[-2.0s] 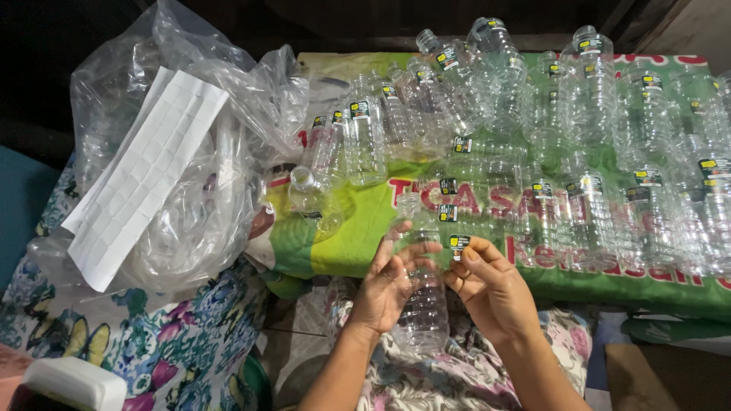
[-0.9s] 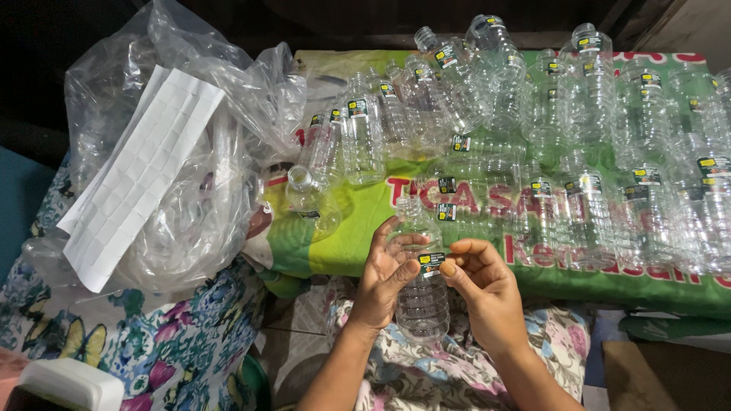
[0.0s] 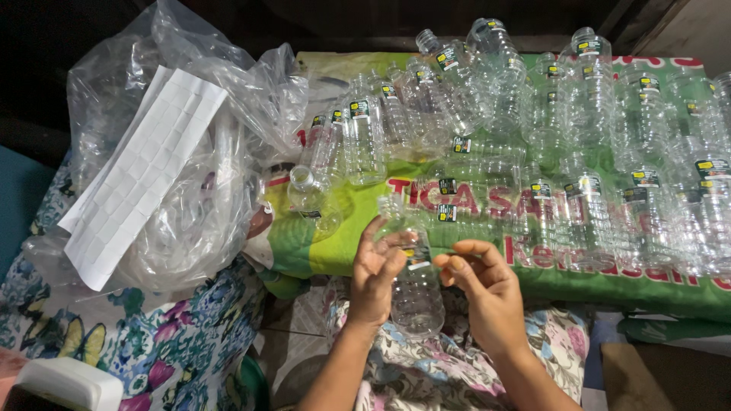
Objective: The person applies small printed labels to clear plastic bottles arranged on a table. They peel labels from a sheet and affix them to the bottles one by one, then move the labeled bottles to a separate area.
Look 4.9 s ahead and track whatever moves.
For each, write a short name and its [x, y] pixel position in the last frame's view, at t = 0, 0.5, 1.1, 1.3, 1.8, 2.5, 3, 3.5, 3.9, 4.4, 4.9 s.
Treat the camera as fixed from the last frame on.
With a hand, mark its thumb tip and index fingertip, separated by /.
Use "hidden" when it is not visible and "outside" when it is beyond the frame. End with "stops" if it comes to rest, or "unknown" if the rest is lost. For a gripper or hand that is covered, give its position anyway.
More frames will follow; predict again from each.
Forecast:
small printed label: [416, 256] [429, 268] [409, 247] [388, 227] hidden hidden hidden hidden hidden hidden hidden
clear plastic bottle: [411, 274] [419, 278] [403, 259] [371, 228] [374, 213] [359, 204] stops
folded sheet of labels: [145, 177] [145, 177] [145, 177] [145, 177] [145, 177] [145, 177] [145, 177] [145, 177] [145, 177] [145, 177] [108, 132]
left hand: [400, 257]/[387, 214] [414, 266]/[401, 218] [396, 254]/[378, 211] [380, 238]/[338, 197] [397, 229]/[353, 187] [493, 303]/[503, 298] [433, 254]/[447, 253] [436, 258]/[459, 271] [308, 237]/[312, 230] [191, 191]/[154, 174] [113, 166]/[113, 161]
right hand: [457, 263]/[455, 250] [451, 258]/[453, 244] [441, 268]/[445, 254] [442, 266]/[446, 252] [442, 266]/[442, 254] [344, 377]/[331, 349] [436, 255]/[431, 233] [483, 192]/[466, 187] [437, 214]/[439, 200] [315, 206]/[308, 202] [317, 214]/[308, 213]

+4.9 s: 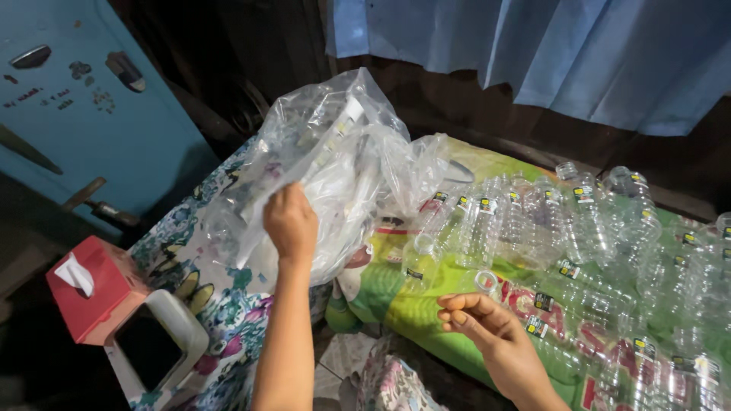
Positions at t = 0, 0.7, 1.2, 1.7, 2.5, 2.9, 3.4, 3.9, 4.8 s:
folded sheet of labels: [311, 166] [354, 165] [456, 227] [427, 253] [338, 140] [326, 180] [334, 174] [308, 171] [306, 191]
large clear plastic bag: [326, 183] [326, 183] [326, 183] [326, 183] [326, 183] [326, 183] [294, 185] [271, 173] [270, 186]
left hand: [298, 191]/[301, 187] [265, 234]/[266, 230] [402, 274]/[413, 242] [422, 290]/[422, 264] [281, 251]/[317, 235] [338, 270]/[345, 271] [287, 244]/[306, 238] [246, 253]/[253, 248] [356, 244]/[360, 241]
right hand: [459, 315]/[447, 309] [491, 303]/[486, 271] [508, 323]/[508, 299] [492, 373]/[489, 307] [384, 248]/[376, 200] [332, 251]/[339, 208] [351, 217]/[370, 184] [346, 251]/[329, 212] [409, 361]/[406, 344]

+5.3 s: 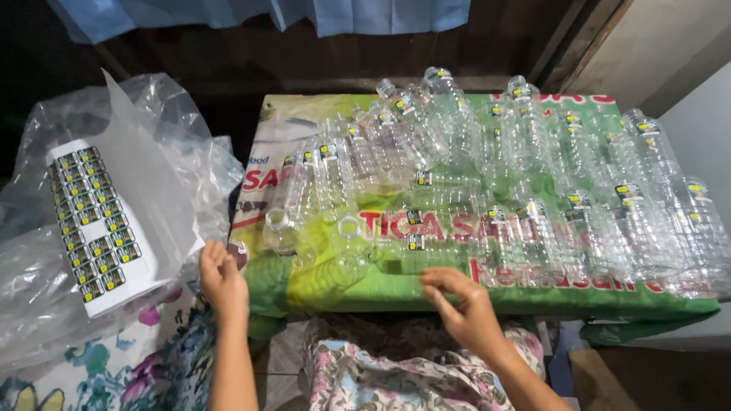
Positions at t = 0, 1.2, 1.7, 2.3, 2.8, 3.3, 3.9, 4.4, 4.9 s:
clear plastic bottle: [349, 248] [361, 241] [362, 238] [360, 233] [352, 230] stops
clear plastic bottle: [448, 247] [439, 234] [441, 230] [419, 221] [409, 216] stops
clear plastic bottle: [304, 186] [304, 186] [304, 186] [304, 186] [304, 186] [304, 186] [227, 182] [234, 175] [220, 172]
clear plastic bottle: [335, 178] [335, 178] [335, 178] [335, 178] [335, 178] [335, 178] [335, 178] [335, 178] [293, 188]
left hand: [224, 257]/[212, 245] [383, 263]/[341, 244] [383, 263]/[345, 243] [379, 260]/[342, 240] [361, 271]/[334, 250] [233, 266]/[231, 257] [222, 228]/[213, 212] [251, 192]/[232, 171] [256, 196]/[226, 168]
right hand: [427, 292]/[423, 282] [442, 264]/[442, 224] [432, 257]/[453, 217] [403, 249]/[435, 217] [408, 254]/[433, 234] [356, 265]/[358, 258] [267, 175]/[264, 166] [265, 169]/[254, 162] [271, 159]/[250, 164]

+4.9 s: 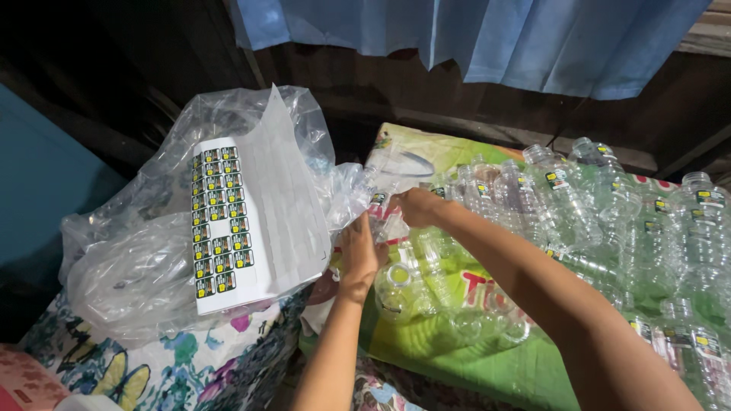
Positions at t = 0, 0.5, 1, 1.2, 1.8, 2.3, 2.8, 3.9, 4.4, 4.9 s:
large clear plastic bag: [211, 219] [211, 219] [211, 219] [211, 219] [211, 219] [194, 221] stops
clear plastic bottle: [371, 223] [363, 236] [371, 237] [381, 239] stops
clear plastic bottle: [428, 249] [419, 222] [429, 236] [431, 247] stops
clear plastic bottle: hidden hidden hidden hidden hidden [359, 201] [360, 195] [384, 212] [466, 258] [453, 291]
left hand: [384, 245]/[363, 209] [374, 251]/[350, 226] [377, 256]/[345, 229] [383, 261]/[349, 225] [362, 263]/[348, 226] [312, 246]/[290, 229] [353, 229]/[343, 199] [382, 255]/[339, 217] [424, 313]/[371, 265] [424, 340]/[375, 307]
right hand: [413, 212]/[386, 210] [413, 192]/[397, 183] [419, 226]/[398, 217] [420, 241]/[406, 222] [383, 216]/[381, 200] [388, 216]/[380, 202] [395, 224]/[377, 209] [417, 207]/[422, 150] [500, 248]/[511, 195] [473, 285]/[480, 248]

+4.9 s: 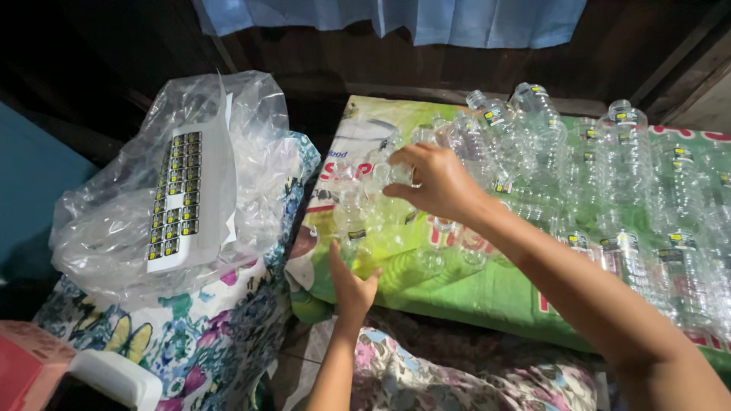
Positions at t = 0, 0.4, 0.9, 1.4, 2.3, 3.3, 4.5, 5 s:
clear plastic bottle: [352, 225] [353, 230] [350, 226] [347, 216] [347, 216] [347, 216] [321, 163] [341, 166]
clear plastic bottle: hidden [427, 160] [418, 163] [411, 164] [386, 161] [369, 140] [378, 126] [378, 126]
left hand: [380, 269]/[332, 242] [376, 256]/[331, 232] [369, 254]/[328, 227] [323, 236]/[311, 213] [322, 232]/[312, 210] [331, 233]/[317, 212] [332, 161]/[334, 143] [347, 165]/[355, 145]
right hand: [388, 194]/[393, 163] [384, 218]/[390, 190] [404, 171]/[400, 162] [394, 130]/[391, 133] [395, 126]/[387, 122] [375, 125]/[366, 115] [413, 169]/[417, 158] [373, 170]/[369, 152]

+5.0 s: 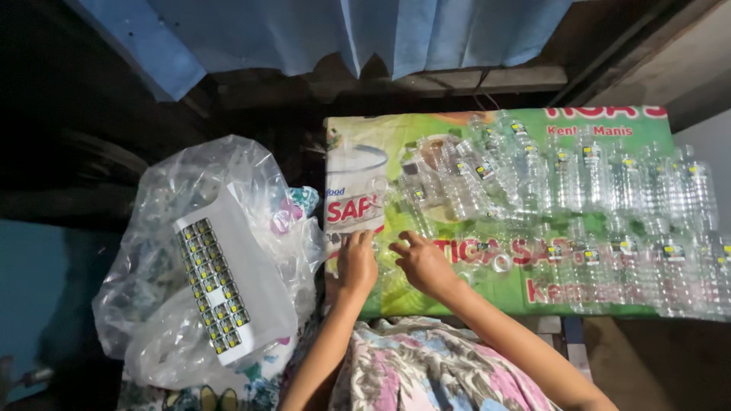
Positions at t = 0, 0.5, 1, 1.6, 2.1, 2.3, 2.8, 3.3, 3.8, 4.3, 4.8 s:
clear plastic bottle: [400, 258] [401, 246] [399, 228] stops
clear plastic bottle: [360, 245] [364, 235] [359, 219] hidden hidden hidden hidden hidden hidden hidden hidden
left hand: [368, 250]/[371, 230] [371, 237]/[375, 222] [369, 225]/[375, 210] [373, 238]/[369, 213] [383, 280]/[391, 270] [375, 271]/[380, 265] [358, 266]/[361, 258] [366, 269]/[360, 252] [377, 252]/[368, 236] [373, 255]/[360, 240] [389, 247]/[380, 230]
right hand: [397, 262]/[390, 245] [400, 249]/[393, 234] [396, 234]/[393, 218] [406, 263]/[407, 242] [406, 281]/[407, 261] [399, 276]/[402, 257] [378, 267]/[380, 248] [396, 252]/[402, 235] [410, 194]/[412, 184] [396, 176]/[398, 176] [423, 195]/[417, 187]

